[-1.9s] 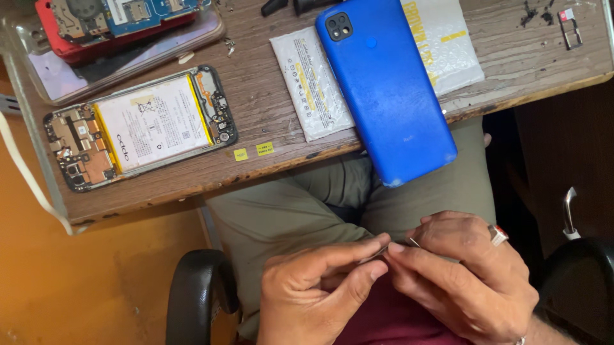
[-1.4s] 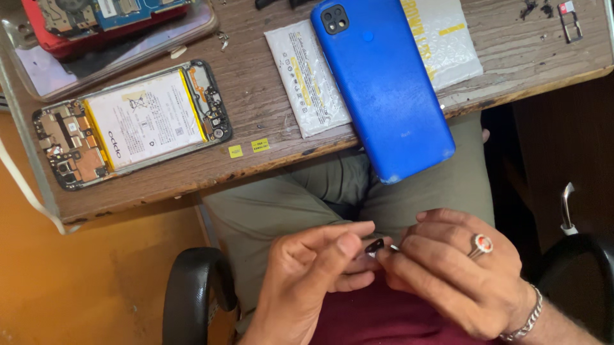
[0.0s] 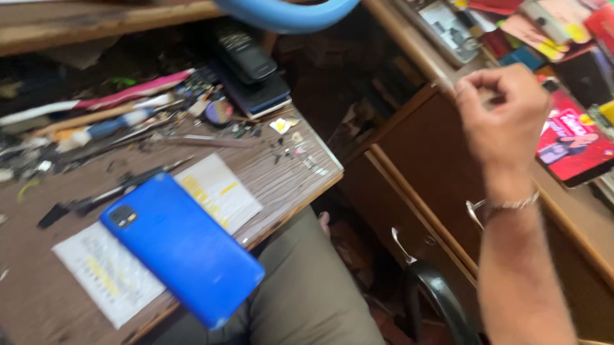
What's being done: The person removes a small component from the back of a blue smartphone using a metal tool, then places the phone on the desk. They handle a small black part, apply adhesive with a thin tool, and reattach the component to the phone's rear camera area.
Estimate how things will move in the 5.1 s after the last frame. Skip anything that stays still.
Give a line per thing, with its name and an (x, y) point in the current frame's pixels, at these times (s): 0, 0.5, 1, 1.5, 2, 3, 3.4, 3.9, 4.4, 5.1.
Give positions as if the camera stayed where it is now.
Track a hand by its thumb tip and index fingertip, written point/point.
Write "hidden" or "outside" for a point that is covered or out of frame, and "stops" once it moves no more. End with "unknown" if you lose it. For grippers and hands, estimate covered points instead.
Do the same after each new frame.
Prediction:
blue smartphone: (182, 249) (182, 249) (182, 249) (182, 249) (182, 249) (197, 237) (193, 250) outside outside outside
small black camera lens cover with clear film: hidden hidden hidden outside outside (293, 299) (306, 290) (326, 301) outside outside
thin metal razor blade: hidden hidden (313, 187) (266, 181) stops
right hand: (461, 90)/(466, 89) (511, 83)/(494, 71) (288, 188)/(285, 181) (272, 240)/(264, 223) outside (308, 286)/(298, 296) (321, 278)/(311, 286) (339, 295)/(328, 302) outside outside

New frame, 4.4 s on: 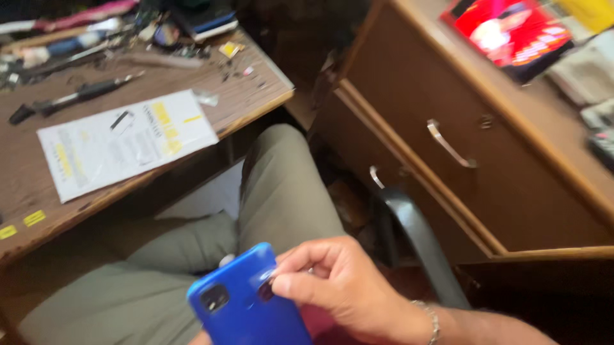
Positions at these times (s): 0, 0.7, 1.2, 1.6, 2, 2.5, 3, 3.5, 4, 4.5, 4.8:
blue smartphone: (251, 314) (259, 336) outside outside outside outside outside outside outside outside outside
small black camera lens cover with clear film: (266, 287) (294, 304) (272, 284) (280, 281) (296, 278) (276, 288) (247, 305) (231, 327) (221, 343) (224, 338) (227, 339)
left hand: (265, 327)/(265, 293) (252, 325)/(177, 286) outside/(164, 284) outside/(178, 280) (197, 344)/(213, 299) outside/(212, 301) outside/(210, 304) outside/(210, 307) outside/(204, 317) outside/(219, 305) outside/(202, 299)
right hand: (284, 282)/(279, 279) (311, 308)/(310, 288) (283, 295)/(270, 263) (288, 290)/(280, 260) (301, 273)/(289, 269) (289, 285)/(277, 265) (270, 301)/(261, 283) (254, 324)/(245, 307) (236, 336)/(232, 322) (269, 276)/(262, 261) (261, 322)/(236, 256)

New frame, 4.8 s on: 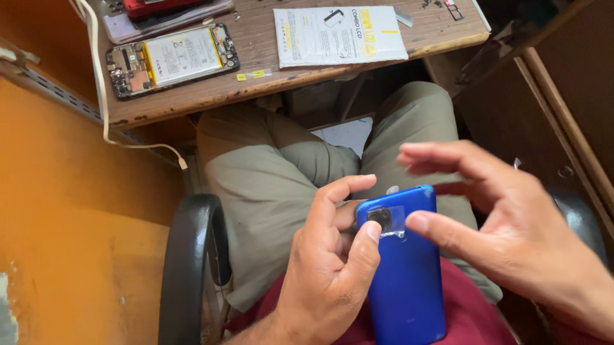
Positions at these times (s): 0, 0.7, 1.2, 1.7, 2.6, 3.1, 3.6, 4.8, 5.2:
left hand: (375, 231)/(367, 180) (376, 244)/(360, 178) (371, 230)/(362, 177) (360, 230)/(375, 187) (371, 229)/(381, 191) (380, 235)/(366, 178) (369, 227)/(369, 172) (370, 221)/(372, 220) (368, 220)/(370, 223)
right hand: (416, 220)/(409, 156) (392, 223)/(379, 204) (405, 224)/(397, 172) (395, 233)/(386, 205) (400, 241)/(396, 210) (404, 243)/(399, 204) (399, 234)/(391, 202) (390, 232)/(398, 230) (409, 224)/(413, 182)

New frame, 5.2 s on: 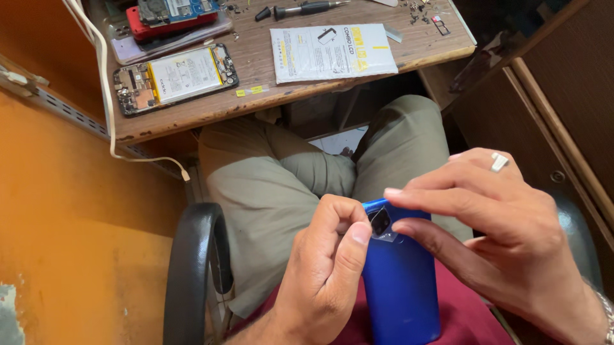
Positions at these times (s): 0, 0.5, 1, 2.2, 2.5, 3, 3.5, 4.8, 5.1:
blue smartphone: (399, 276) (384, 283) (371, 269) (400, 281) (400, 282) (402, 283) (402, 283) (407, 285) (409, 284)
small black camera lens cover with clear film: (380, 223) (363, 237) (350, 248) (383, 226) (380, 227) (377, 227) (377, 233) (386, 240) (387, 237)
left hand: (361, 227)/(363, 230) (332, 238)/(337, 236) (321, 242)/(319, 236) (364, 242)/(367, 204) (365, 242)/(366, 204) (378, 245)/(364, 208) (372, 249)/(361, 207) (379, 251)/(357, 218) (381, 248)/(357, 215)
right hand: (400, 231)/(401, 190) (380, 240)/(377, 208) (388, 254)/(388, 229) (401, 231)/(399, 210) (397, 232)/(397, 209) (393, 232)/(387, 210) (397, 243)/(390, 223) (401, 237)/(392, 221) (399, 231)/(392, 219)

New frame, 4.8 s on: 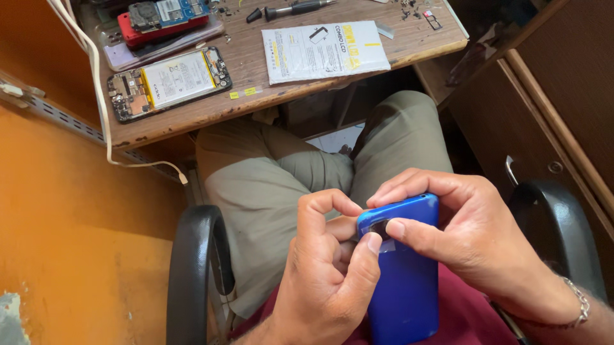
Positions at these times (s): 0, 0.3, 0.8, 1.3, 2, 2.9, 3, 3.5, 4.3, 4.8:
small black camera lens cover with clear film: (381, 231) (381, 228) (379, 225) (378, 214) (377, 214) (375, 225) (378, 226) (393, 223) (371, 214) (376, 219)
left hand: (374, 241)/(352, 210) (376, 239)/(352, 207) (373, 235)/(351, 199) (363, 231)/(352, 193) (364, 218)/(350, 190) (355, 249)/(350, 187) (356, 248)/(350, 185) (362, 246)/(351, 186) (363, 241)/(348, 186) (376, 231)/(350, 191)
right hand: (395, 228)/(386, 212) (393, 222)/(386, 211) (391, 220)/(386, 210) (391, 207)/(382, 199) (396, 222)/(383, 173) (408, 235)/(374, 219) (405, 236)/(384, 215) (407, 215)/(403, 207) (381, 214)/(382, 200) (391, 219)/(390, 206)

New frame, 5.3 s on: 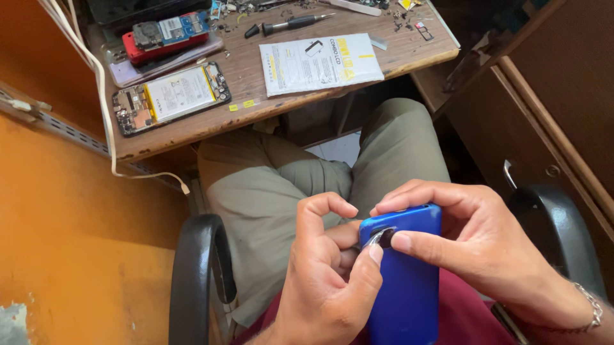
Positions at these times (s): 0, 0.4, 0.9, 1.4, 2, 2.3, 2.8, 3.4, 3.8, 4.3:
small black camera lens cover with clear film: (384, 238) (381, 247) (382, 243) (382, 244) (377, 234) (378, 235) (377, 236) (372, 228) (370, 226) (375, 235)
left hand: (376, 252)/(348, 210) (374, 261)/(346, 219) (377, 257)/(347, 216) (372, 246)/(351, 208) (366, 227)/(349, 193) (365, 230)/(347, 193) (370, 247)/(349, 194) (369, 244)/(350, 200) (363, 239)/(347, 194) (364, 233)/(349, 189)
right hand: (400, 240)/(385, 215) (394, 249)/(386, 233) (394, 240)/(386, 230) (391, 239)/(385, 229) (385, 221)/(378, 218) (390, 223)/(379, 218) (387, 226)/(382, 219) (387, 238)/(377, 212) (386, 237)/(375, 213) (385, 227)/(377, 214)

